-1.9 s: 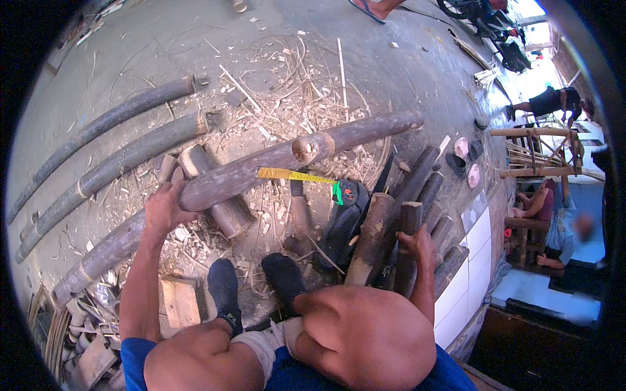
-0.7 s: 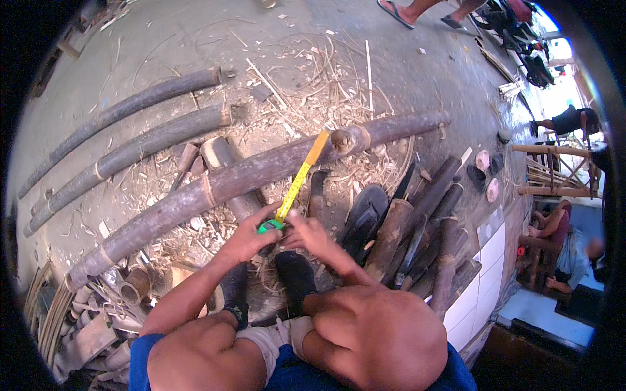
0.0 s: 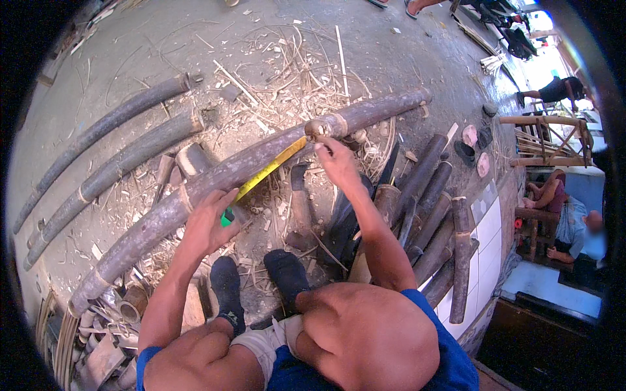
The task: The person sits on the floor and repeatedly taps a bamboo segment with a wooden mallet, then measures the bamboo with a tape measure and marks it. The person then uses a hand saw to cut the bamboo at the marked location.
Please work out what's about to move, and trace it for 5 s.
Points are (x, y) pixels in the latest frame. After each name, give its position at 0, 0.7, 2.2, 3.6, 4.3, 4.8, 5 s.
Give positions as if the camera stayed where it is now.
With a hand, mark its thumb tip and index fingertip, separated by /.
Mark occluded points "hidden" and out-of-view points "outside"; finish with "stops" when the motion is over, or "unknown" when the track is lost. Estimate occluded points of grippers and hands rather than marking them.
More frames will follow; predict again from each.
green and black tape measure: (226, 218) (223, 195) (228, 192) (233, 213) (234, 209) (189, 251) (178, 255)
wooden-handled knife: (301, 195) (301, 195) (283, 188) (282, 194) (280, 196) (302, 180) (278, 184)
left hand: (234, 226)/(234, 190) (230, 207)/(229, 171) (237, 205)/(228, 176) (237, 228)/(238, 195) (238, 228)/(238, 193) (191, 257)/(193, 222) (180, 261)/(181, 225)
right hand: (321, 144)/(323, 136) (306, 136)/(307, 134) (271, 182)/(278, 184) (270, 189)/(275, 188) (267, 194)/(274, 188) (288, 169)/(294, 164) (263, 174)/(263, 172)

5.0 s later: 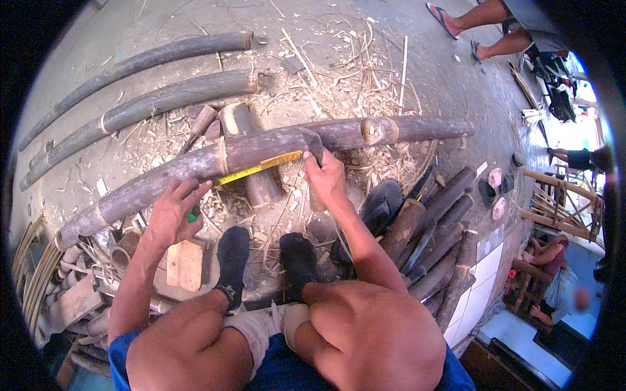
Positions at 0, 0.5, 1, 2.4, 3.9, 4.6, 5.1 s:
long dark bamboo pole with a hole: (264, 148) (264, 148) (264, 148) (264, 148) (264, 148) (220, 160) (249, 152)
green and black tape measure: (192, 212) (191, 202) (176, 202) (160, 205) (203, 235) (200, 230) (200, 230)
wooden-handled knife: (317, 169) (315, 162) (317, 158) (234, 197) (271, 206) (291, 209) (293, 204)
left hand: (194, 219)/(207, 182) (197, 208)/(209, 173) (191, 213)/(199, 175) (180, 205)/(183, 175) (217, 240)/(220, 202) (197, 186)/(183, 152) (223, 183)/(216, 143)
right hand: (306, 154)/(305, 153) (302, 149)/(302, 146) (305, 144)/(307, 144) (224, 188)/(232, 187) (262, 198)/(260, 197) (283, 203)/(280, 199) (285, 201)/(284, 195)

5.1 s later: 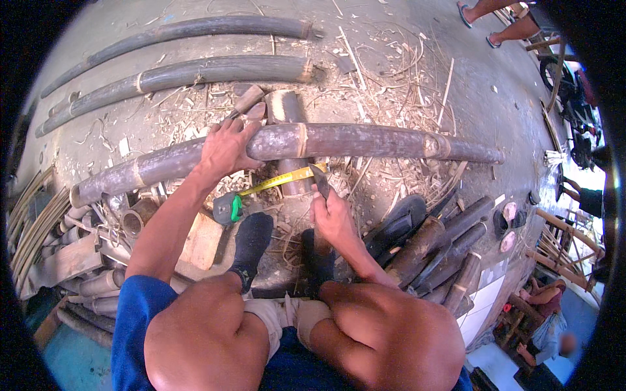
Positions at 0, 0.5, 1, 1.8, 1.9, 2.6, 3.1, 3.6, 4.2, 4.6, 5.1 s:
long dark bamboo pole with a hole: (286, 141) (283, 140) (281, 141) (284, 139) (283, 141) (285, 140) (282, 140) (264, 142) (283, 142) (271, 141) (271, 141)
green and black tape measure: (228, 208) (228, 208) (228, 208) (228, 208) (228, 208) (228, 208) (228, 208) (228, 208) (228, 208) (238, 202) (244, 214)
wooden-handled knife: (324, 200) (302, 180) (296, 176) (295, 180) (297, 192) (295, 176) (312, 192) (351, 212) (350, 209) (361, 213) (358, 217)
left hand: (257, 166)/(257, 125) (275, 145)/(255, 125) (277, 145)/(255, 126) (275, 147)/(256, 121) (275, 146)/(256, 119) (276, 145)/(257, 120) (268, 164)/(259, 120) (273, 166)/(266, 123) (267, 169)/(259, 134) (249, 205)/(244, 187) (249, 201)/(249, 197)
right hand: (317, 196)/(316, 189) (293, 173)/(296, 171) (284, 169)/(293, 172) (284, 171)/(292, 173) (287, 178)/(295, 181) (287, 167)/(293, 171) (301, 185)/(307, 195) (344, 204)/(339, 219) (345, 201)/(342, 205) (356, 206)/(367, 192) (289, 225)/(294, 200)

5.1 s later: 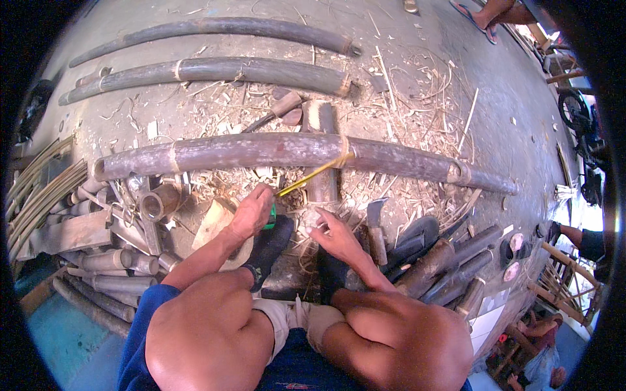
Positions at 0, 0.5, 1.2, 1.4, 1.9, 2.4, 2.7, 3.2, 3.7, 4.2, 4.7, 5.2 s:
green and black tape measure: (267, 214) (317, 220) (374, 168) (373, 167) (375, 162) (376, 161) (371, 163) (369, 164) (373, 162) stops
left hand: (272, 202)/(273, 199) (304, 188)/(305, 186) (277, 147)/(290, 159) (278, 147)/(290, 157) (273, 149)/(282, 162) (274, 149)/(282, 163) (299, 156)/(292, 146) (303, 147)/(298, 134) (297, 147)/(292, 135) (291, 145)/(286, 134) stops
right hand: (309, 230)/(316, 208) (315, 228)/(320, 194) (390, 178)/(380, 145) (389, 176)/(380, 144) (384, 175)/(373, 146) (382, 175)/(371, 145) (383, 176)/(373, 146) (390, 172)/(379, 143) (383, 175)/(376, 145) (376, 175)/(369, 146) (371, 175)/(367, 148) (369, 175)/(366, 147)

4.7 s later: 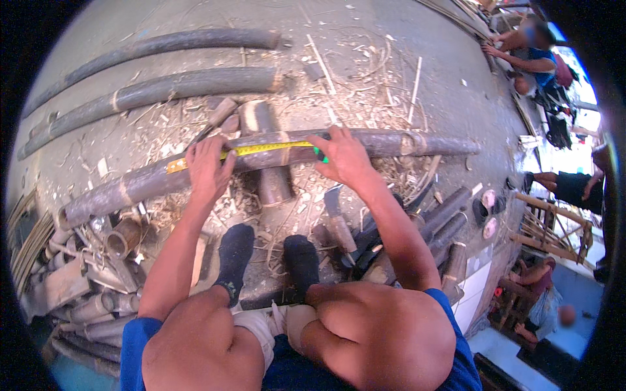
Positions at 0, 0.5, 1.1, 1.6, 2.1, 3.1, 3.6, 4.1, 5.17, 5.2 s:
green and black tape measure: (321, 150) (320, 151) (325, 152) (325, 151) (323, 151) (324, 151) (324, 152) (368, 183) (362, 187) (361, 184)
left hand: (231, 153)/(224, 143) (231, 154)/(225, 144) (237, 154)/(230, 146) (239, 153)/(231, 144) (235, 153)/(228, 144) (236, 155)/(228, 144) (237, 154)/(229, 144) (245, 174)/(238, 135) (264, 167)/(251, 136) (266, 164)/(251, 136)
right hand: (320, 165)/(310, 138) (318, 166)/(310, 138) (326, 163)/(314, 136) (328, 163)/(316, 137) (325, 163)/(312, 137) (325, 164)/(311, 137) (327, 164)/(313, 137) (360, 187)/(367, 164) (365, 191)/(385, 181) (363, 193)/(387, 180)

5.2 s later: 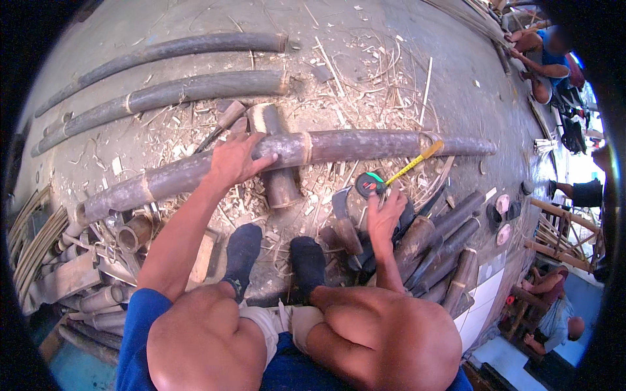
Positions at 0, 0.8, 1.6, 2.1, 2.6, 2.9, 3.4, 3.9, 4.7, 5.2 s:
long dark bamboo pole with a hole: (279, 151) (280, 147) (280, 147) (280, 148) (279, 150) (278, 148) (264, 140) (267, 143) (251, 120) (230, 112)
wooden-handled knife: (343, 221) (308, 190) (302, 193) (307, 213) (341, 197) (347, 203) stops
short thick bamboo block: (278, 170) (278, 170) (278, 170) (278, 170) (278, 170) (276, 164) (291, 154) (303, 150) (358, 221) (358, 221)
left hand: (274, 162)/(260, 135) (277, 151)/(255, 131) (276, 151)/(255, 131) (277, 157)/(258, 133) (253, 176)/(254, 132) (246, 177)/(250, 132) (227, 165)/(233, 121) (226, 165)/(236, 122) (224, 145)/(230, 106) (197, 151)/(191, 121)
right hand: (372, 193)/(397, 180) (299, 183)/(303, 183) (293, 187)/(299, 191) (296, 203)/(303, 205) (322, 200)/(338, 183) (271, 209)/(297, 179) (291, 196)/(315, 175) (295, 189)/(317, 177) (380, 290)/(395, 284) (369, 284)/(384, 278)

